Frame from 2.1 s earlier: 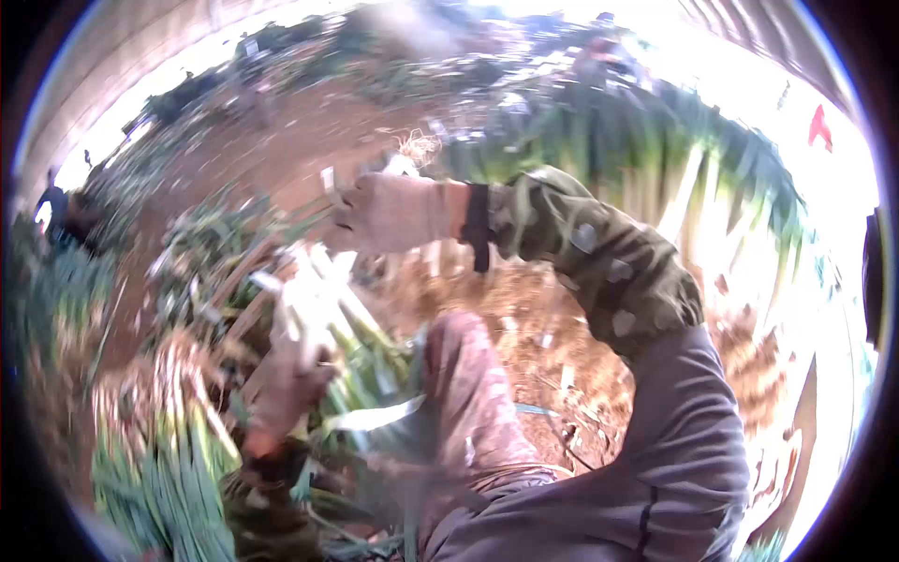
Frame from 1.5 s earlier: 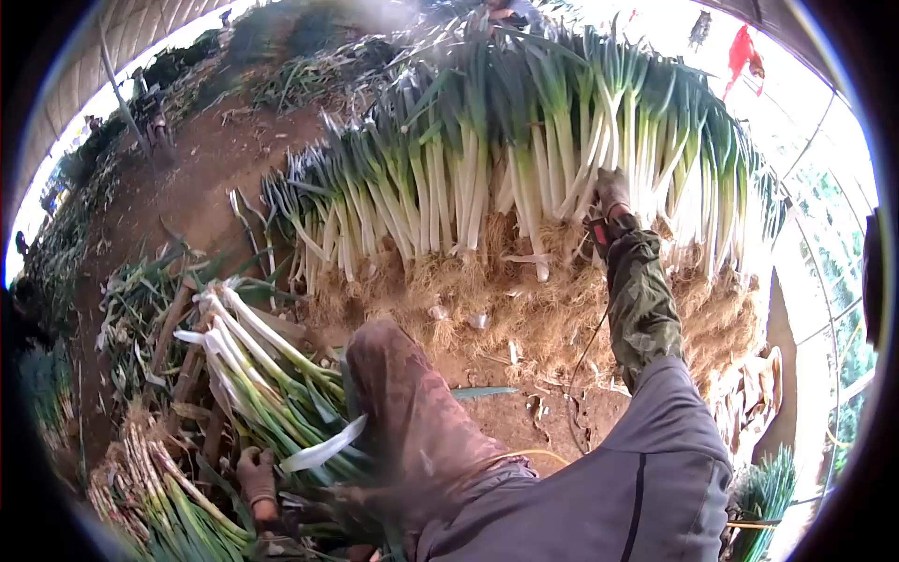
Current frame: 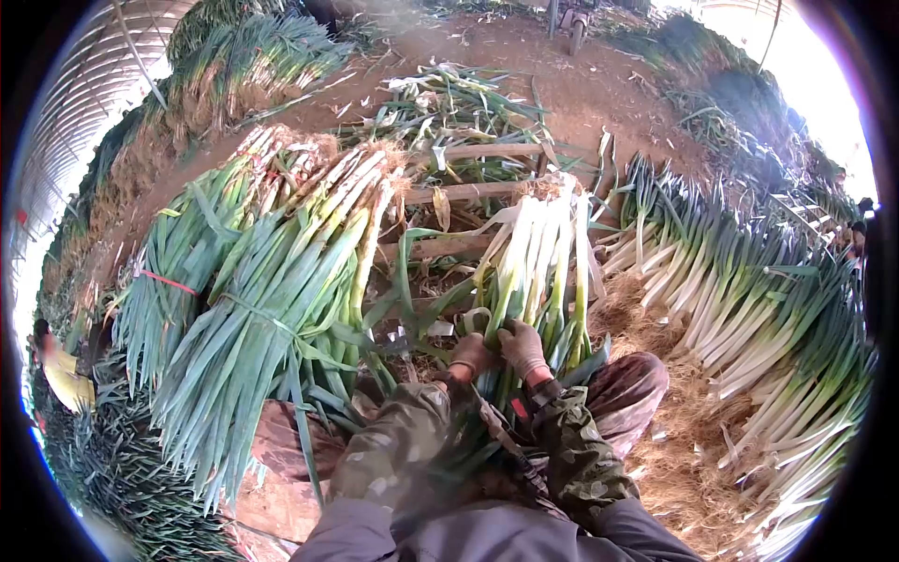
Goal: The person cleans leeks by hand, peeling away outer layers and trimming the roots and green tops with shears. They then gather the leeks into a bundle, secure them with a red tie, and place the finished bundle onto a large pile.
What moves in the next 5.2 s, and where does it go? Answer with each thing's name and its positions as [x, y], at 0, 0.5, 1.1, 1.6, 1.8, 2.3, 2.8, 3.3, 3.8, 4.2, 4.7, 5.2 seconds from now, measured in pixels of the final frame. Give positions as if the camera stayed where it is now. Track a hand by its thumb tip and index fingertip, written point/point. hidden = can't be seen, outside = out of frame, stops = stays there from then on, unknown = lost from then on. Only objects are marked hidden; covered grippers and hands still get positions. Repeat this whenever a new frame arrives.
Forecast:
single long leek: [508, 274] [462, 240] [491, 258] [456, 274] [499, 278] [465, 288] [526, 238] [502, 255] [756, 152] [827, 442] [830, 419] [842, 413]
pair of thick leeks: [541, 267] [541, 267] [541, 267] [541, 267] [541, 267] [541, 267] [541, 267] [541, 267] [541, 267] [525, 292] stops
leek outer leaves with white sheath: hidden hidden hidden [415, 118] [361, 141] [376, 180] [393, 220] stops
left hand: [505, 350]/[488, 348] [442, 314]/[447, 315] [470, 226]/[435, 177] [459, 104]/[459, 94] [395, 90]/[395, 66] [473, 155]/[469, 154] [491, 309]/[489, 253] [522, 288]/[522, 260] [477, 214]/[470, 192] [524, 335]/[504, 330] [529, 341]/[517, 332] [524, 341]/[513, 319]
right hand: [501, 329]/[502, 326] [458, 287]/[465, 289] [470, 298]/[470, 300] [451, 358]/[452, 360] [471, 331]/[467, 331] [452, 336]/[455, 330] [498, 263]/[500, 259] [592, 156]/[588, 113] [829, 300]/[839, 278] [815, 458]/[821, 459] [806, 452]/[816, 444] [828, 430]/[832, 427]

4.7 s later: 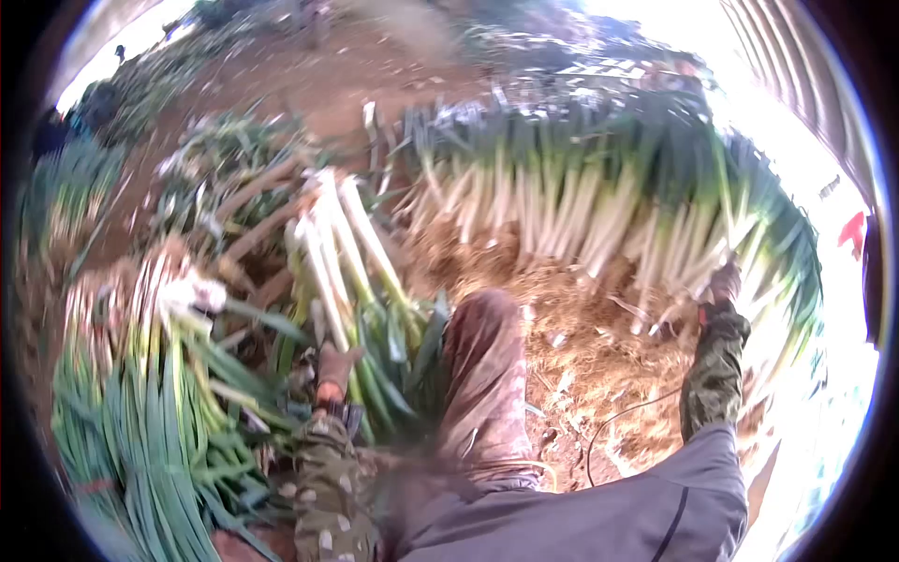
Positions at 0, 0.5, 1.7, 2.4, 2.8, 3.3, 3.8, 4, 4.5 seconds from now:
pair of thick leeks: [330, 302] [331, 301] [279, 328] [286, 315] [296, 316] [283, 317] [299, 327] [302, 306] [280, 312]
leek outer leaves with white sheath: [190, 306] [190, 306] [190, 306] [190, 306] [190, 306] [190, 306] [190, 306] [190, 306] [200, 325]
leek outer leaves with white sheath: hidden hidden hidden hidden hidden [219, 287] [81, 189] [181, 275] [196, 306]
left hand: [362, 347]/[349, 344] [361, 347]/[343, 333] [323, 374]/[311, 359] [311, 372]/[307, 360] [331, 377]/[315, 363] [240, 296]/[207, 237] [118, 180]/[121, 170] [186, 268]/[180, 242] [251, 294]/[245, 256]
right hand: [723, 265]/[729, 252] [733, 238]/[736, 232] [449, 338]/[439, 327] [283, 326]/[285, 326] [271, 351]/[284, 316] [278, 373]/[279, 335] [301, 383]/[314, 357] [294, 352]/[315, 328] [285, 369]/[305, 340]

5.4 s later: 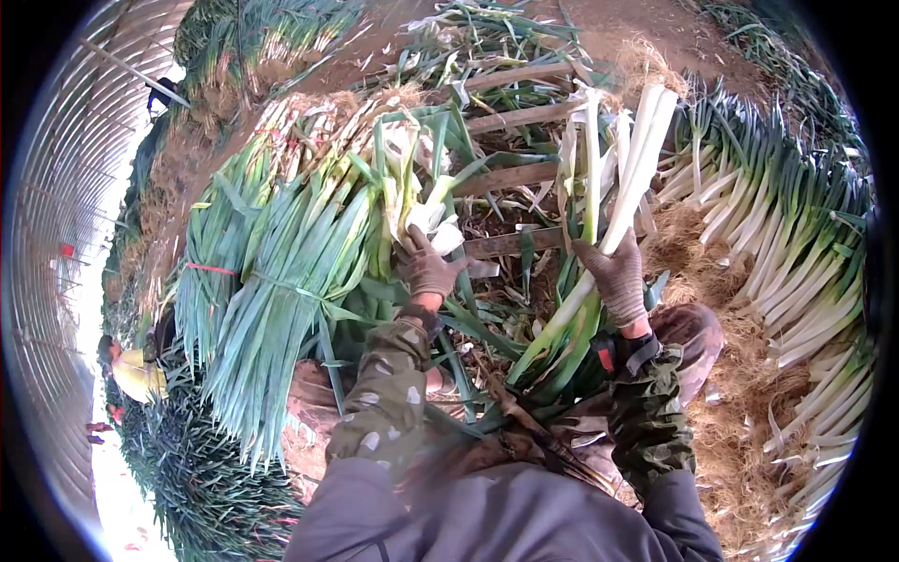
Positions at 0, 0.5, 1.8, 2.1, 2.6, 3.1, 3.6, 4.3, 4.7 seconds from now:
pair of thick leeks: [618, 232] [618, 215] [578, 222] [546, 213] [554, 230] [556, 233] [500, 177] [401, 169] [427, 196]
leek outer leaves with white sheath: [414, 211] [474, 206] hidden hidden hidden hidden hidden hidden hidden
leek outer leaves with white sheath: [419, 204] [476, 199] hidden hidden hidden hidden hidden hidden hidden
left hand: [463, 258]/[409, 225] [471, 260]/[475, 244] [587, 129]/[585, 115] outside [539, 128]/[534, 122] outside/[458, 6] [543, 191]/[527, 175] [444, 131]/[452, 95] [469, 208]/[469, 175]
right hand: [579, 243]/[599, 220] [570, 247]/[592, 227] [539, 288]/[545, 267] [524, 298]/[530, 251] [520, 320]/[525, 295] [522, 322]/[526, 292] [477, 269]/[518, 210] [380, 47]/outside outside

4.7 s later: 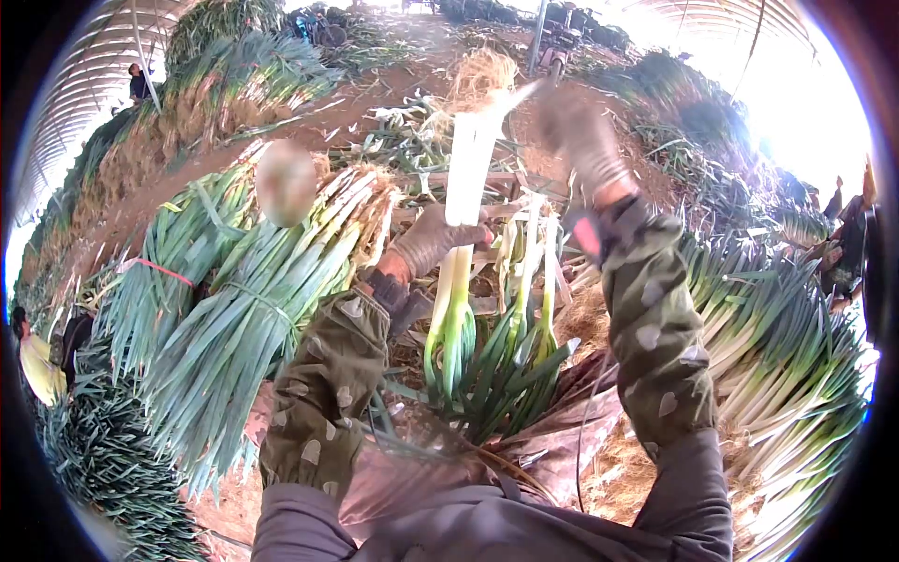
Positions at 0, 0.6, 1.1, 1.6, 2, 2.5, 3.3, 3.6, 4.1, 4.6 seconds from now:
pair of thick leeks: [459, 232] [461, 239] [446, 250] [458, 251] [446, 237] [631, 181] [796, 465] hidden hidden hidden
pair of slender leeks: [537, 288] [537, 288] [537, 288] [537, 288] [537, 288] [537, 288] [537, 288] [537, 288] [537, 282] [521, 261]
left hand: [490, 241]/[485, 225] [484, 258]/[490, 242] [465, 257]/[472, 246] [481, 268]/[473, 257] [467, 252]/[465, 228] [471, 255]/[459, 204] [505, 371]/[497, 360] [477, 405]/[477, 378] [524, 309]/[523, 291] [504, 308]/[501, 304]
right hand: [538, 119]/[543, 109] [485, 161]/[489, 154] [536, 118]/[541, 125] [598, 76]/[579, 100] [536, 174]/[543, 155] [720, 125]/[720, 113] [775, 467]/[783, 481] [767, 388]/[772, 377] [540, 294]/[557, 283] [517, 280]/[516, 278]

